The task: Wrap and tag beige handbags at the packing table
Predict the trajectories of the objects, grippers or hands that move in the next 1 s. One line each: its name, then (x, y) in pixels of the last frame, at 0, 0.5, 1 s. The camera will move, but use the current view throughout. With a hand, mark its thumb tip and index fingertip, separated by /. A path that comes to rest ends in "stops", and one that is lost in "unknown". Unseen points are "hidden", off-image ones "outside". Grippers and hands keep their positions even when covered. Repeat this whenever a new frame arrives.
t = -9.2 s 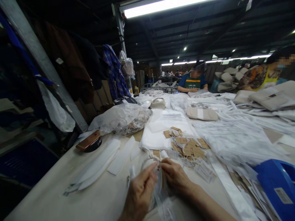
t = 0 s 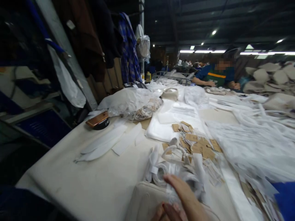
beige handbag with wrapped straps: (168, 196) (169, 180) (169, 169)

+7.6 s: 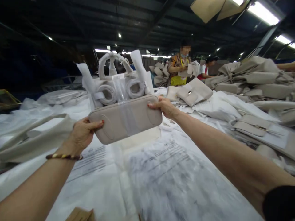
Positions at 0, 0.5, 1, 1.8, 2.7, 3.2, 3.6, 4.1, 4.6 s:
beige handbag with wrapped straps: (124, 110) (135, 126) (138, 125) stops
beige handbag with metal clasp: (195, 92) (195, 92) (195, 92) (195, 92) (195, 92) (192, 100) (191, 100) (190, 99) (188, 96)
left hand: (106, 118)/(103, 115) (127, 122)/(122, 126) (129, 151)/(126, 144) (164, 134)/(155, 136) (188, 122)/(184, 125) (179, 108)/(177, 111) (187, 105)/(187, 107) (189, 100)/(186, 103) (186, 98)/(183, 99)
right hand: (148, 106)/(147, 102) (147, 121)/(149, 120) (191, 118)/(190, 118) (215, 109)/(211, 111) (208, 111)/(205, 113) (210, 107)/(207, 111) unknown

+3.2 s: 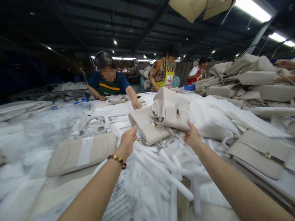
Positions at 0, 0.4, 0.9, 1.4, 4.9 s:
beige handbag with metal clasp: (148, 125) (148, 125) (148, 125) (148, 125) (148, 106)
left hand: (136, 126)/(136, 131) (151, 120)/(151, 123) (156, 113)/(155, 116) (155, 109)/(152, 110) (139, 115)/(138, 111)

